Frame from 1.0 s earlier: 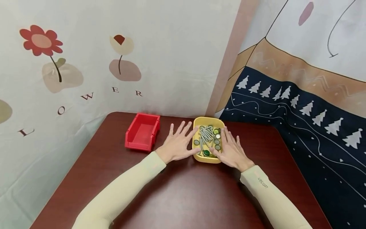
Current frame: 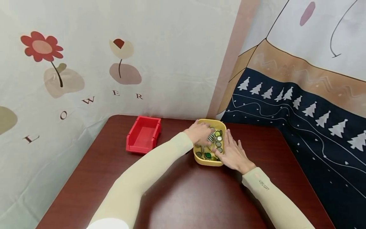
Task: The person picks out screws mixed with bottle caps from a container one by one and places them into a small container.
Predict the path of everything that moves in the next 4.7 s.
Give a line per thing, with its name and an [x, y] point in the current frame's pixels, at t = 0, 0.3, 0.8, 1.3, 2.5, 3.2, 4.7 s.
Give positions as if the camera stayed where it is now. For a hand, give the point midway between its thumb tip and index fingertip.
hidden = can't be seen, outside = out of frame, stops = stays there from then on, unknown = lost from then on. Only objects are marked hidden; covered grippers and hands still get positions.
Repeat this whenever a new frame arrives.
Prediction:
long silver screw: hidden hidden hidden hidden [205, 131] [173, 123] hidden
left hand: [209, 137] [211, 137] [207, 139] [206, 139] [202, 134] [169, 124] [148, 130]

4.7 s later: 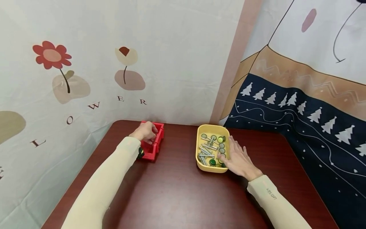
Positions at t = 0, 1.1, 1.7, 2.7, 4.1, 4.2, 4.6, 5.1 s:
long silver screw: hidden hidden hidden hidden hidden hidden [203, 134] [193, 130]
left hand: [151, 135] [195, 133] [211, 137] [212, 137] [209, 138] [209, 136] [200, 134] [189, 132]

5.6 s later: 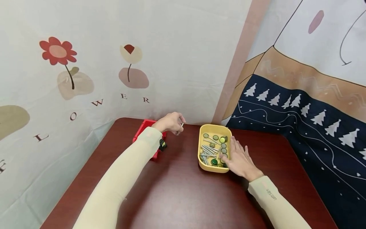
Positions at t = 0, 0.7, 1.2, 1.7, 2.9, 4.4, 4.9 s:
long silver screw: [182, 125] [161, 124] hidden hidden [155, 139] stops
left hand: [177, 128] [158, 124] [154, 132] [154, 134] [158, 121] [204, 141] [209, 149]

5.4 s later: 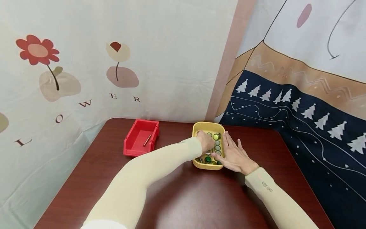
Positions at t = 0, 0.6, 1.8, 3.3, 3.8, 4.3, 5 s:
long silver screw: hidden hidden [206, 136] [168, 123] [154, 125] [151, 131] [149, 136]
left hand: [201, 149] [201, 146] [200, 138] [165, 126] [149, 127] [146, 133] [148, 134]

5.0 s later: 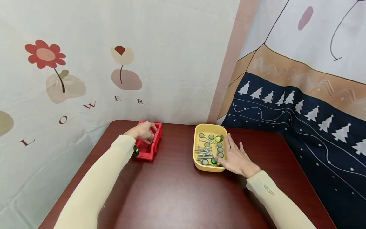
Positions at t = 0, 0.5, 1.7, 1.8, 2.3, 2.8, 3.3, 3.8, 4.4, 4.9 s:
left hand: [150, 135] [149, 130] [182, 122] [188, 124] [204, 136] [209, 151] [205, 152] [207, 151] [208, 151] [209, 145]

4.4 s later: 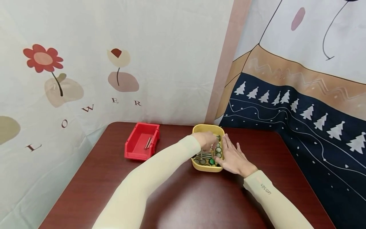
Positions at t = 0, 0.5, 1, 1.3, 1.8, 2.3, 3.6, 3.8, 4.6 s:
long silver screw: [211, 147] [212, 144] [207, 138] [202, 137] [190, 133] [176, 131] [150, 133] [150, 136] [145, 142]
left hand: [205, 151] [207, 145] [205, 139] [200, 138] [187, 134] [173, 133] [146, 133] [146, 136] [147, 129]

